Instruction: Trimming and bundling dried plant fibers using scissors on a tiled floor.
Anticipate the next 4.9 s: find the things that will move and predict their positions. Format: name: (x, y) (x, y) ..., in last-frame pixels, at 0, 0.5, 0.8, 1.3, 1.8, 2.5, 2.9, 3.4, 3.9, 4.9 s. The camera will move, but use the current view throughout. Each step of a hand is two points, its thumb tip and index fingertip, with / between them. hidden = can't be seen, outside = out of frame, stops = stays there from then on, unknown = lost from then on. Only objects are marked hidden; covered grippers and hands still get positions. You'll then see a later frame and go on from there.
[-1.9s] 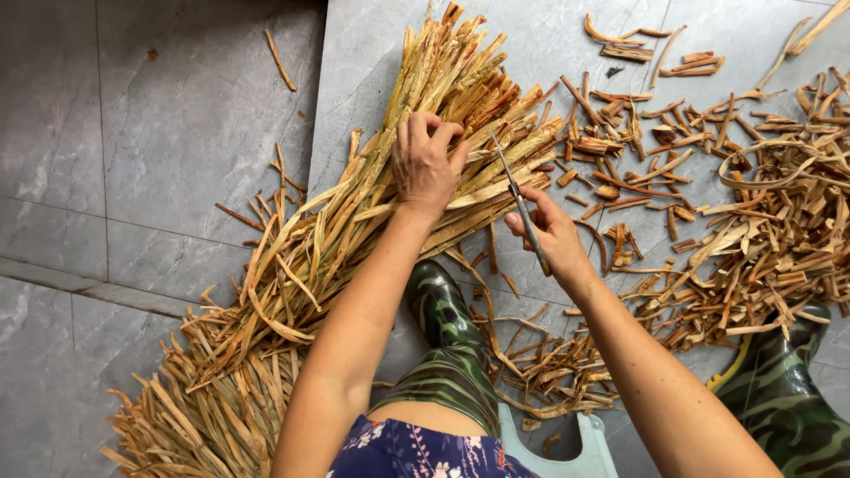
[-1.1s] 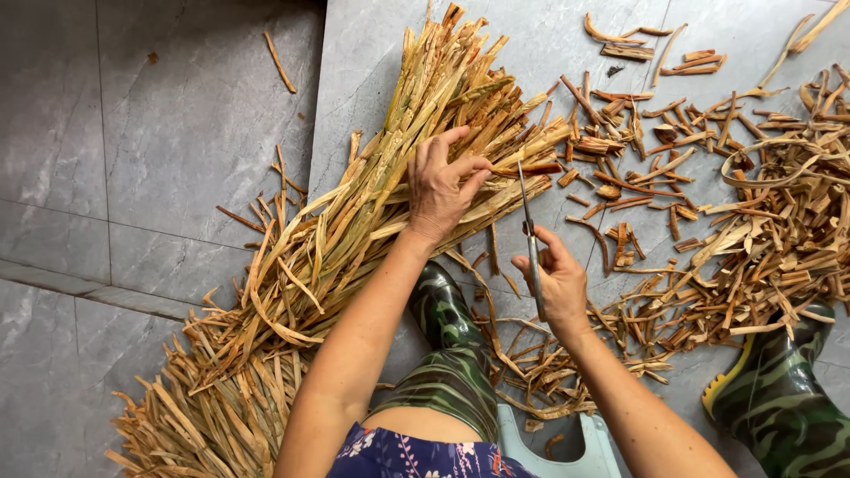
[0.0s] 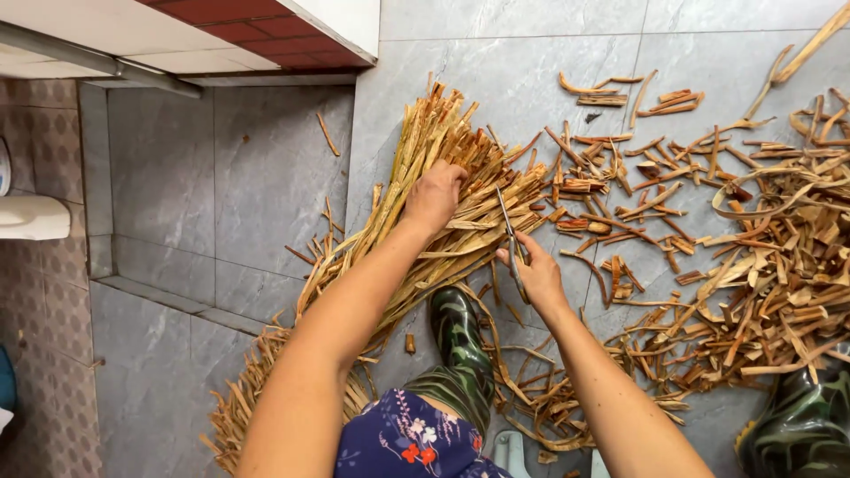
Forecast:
metal scissors: (513, 242) (519, 235) (500, 239) (511, 243) (541, 231) (512, 256) (519, 241) (508, 238) (519, 246) (509, 240)
bundle of long golden dried fibers: (405, 228) (391, 231) (392, 234) stops
left hand: (457, 182)/(463, 176) (454, 180)/(453, 178) (461, 189)/(460, 189) (475, 204)/(470, 195) (466, 199)/(466, 196) (464, 197)/(457, 196) (460, 187)/(453, 180) (474, 209)/(472, 203) (487, 217)/(482, 207) (462, 193)/(457, 188)
right hand: (498, 252)/(515, 233) (503, 255)/(520, 229) (488, 258)/(504, 227) (494, 260)/(511, 229) (515, 251)/(532, 225) (497, 265)/(510, 244) (503, 261)/(520, 235) (494, 261)/(513, 234) (503, 264)/(521, 241) (503, 260)/(516, 225)

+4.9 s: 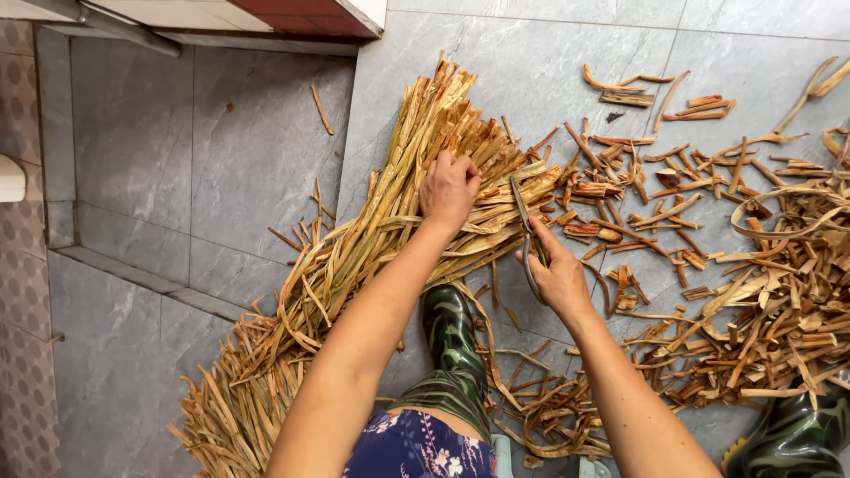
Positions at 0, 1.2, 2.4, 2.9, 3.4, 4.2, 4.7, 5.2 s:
metal scissors: (526, 232) (517, 226) (534, 248) (533, 243) (532, 232) (533, 249) (536, 255) (541, 246)
left hand: (478, 180)/(472, 175) (478, 196)/(474, 190) (465, 185)/(464, 171) (484, 188)/(479, 184) (489, 199)/(488, 195) (472, 182)/(474, 177) (472, 185)/(469, 178) (473, 188)/(467, 184)
right hand: (519, 254)/(533, 217) (503, 253)/(522, 219) (523, 259)/(527, 245) (521, 262)/(533, 239) (515, 255)/(535, 225) (520, 262)/(537, 245) (522, 272)/(536, 254) (526, 270)/(541, 250)

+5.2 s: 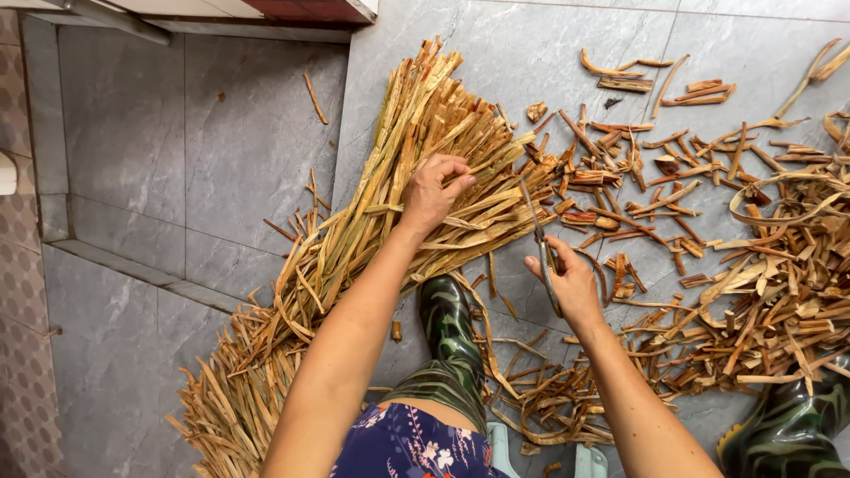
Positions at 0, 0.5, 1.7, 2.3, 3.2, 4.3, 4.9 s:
metal scissors: (541, 239) (531, 246) (533, 238) (563, 235) (522, 247) (533, 237) (547, 242)
left hand: (472, 181)/(466, 177) (470, 172)/(476, 160) (487, 201)/(483, 199) (492, 217)/(495, 217) (456, 178)/(450, 177) (488, 213)/(481, 201) (472, 207)/(475, 200)
right hand: (526, 263)/(541, 244) (516, 264)/(537, 244) (521, 261)/(535, 240) (538, 244)/(549, 223) (516, 268)/(528, 235) (525, 252)/(533, 235) (534, 257)/(547, 241)

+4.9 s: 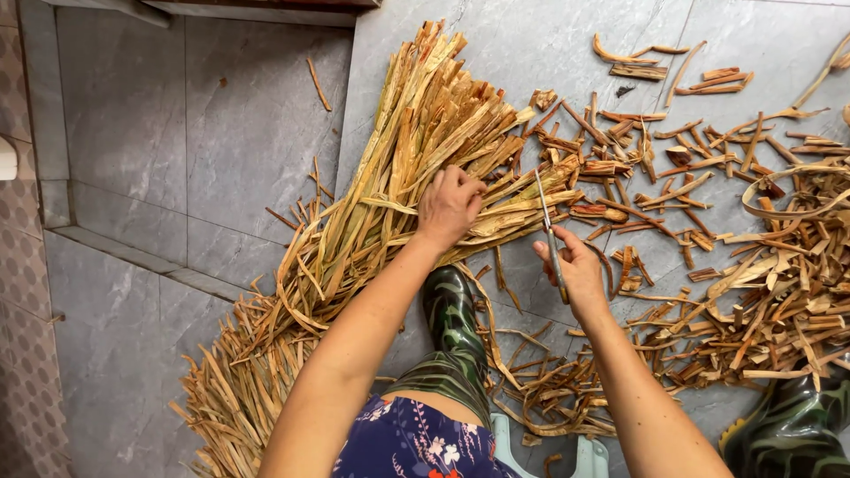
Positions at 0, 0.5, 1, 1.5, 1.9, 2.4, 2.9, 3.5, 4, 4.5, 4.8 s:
metal scissors: (550, 232) (565, 236) (547, 252) (561, 245) (590, 251) (503, 238) (537, 250) (578, 242) (548, 260) stops
bundle of long golden dried fibers: (393, 206) (391, 206) (389, 201) (399, 200) (395, 199) (401, 197) (400, 197) (394, 207) (395, 217) (388, 219) (408, 223)
single dried fiber strip: (498, 267) (498, 267) (498, 267) (498, 267) (498, 267) (498, 267) (498, 267) (498, 267) (423, 266) (378, 296) (318, 303)
left hand: (474, 196)/(477, 188) (496, 235)/(482, 189) (456, 198)/(450, 171) (455, 214)/(458, 197) (437, 199)/(432, 180) (459, 213)/(454, 176) (443, 202)/(441, 166) (405, 196)/(393, 171) (416, 201)/(423, 192) (442, 176)/(435, 161) (447, 149)/(409, 132)
right hand: (536, 247)/(549, 231) (546, 257)/(563, 233) (535, 272)/(551, 250) (549, 261)/(562, 242) (575, 246)/(589, 229) (494, 255)/(510, 231) (526, 261)/(541, 242) (589, 275)/(616, 230) (511, 258)/(526, 247) (532, 248)/(525, 238) (508, 259)/(502, 237)

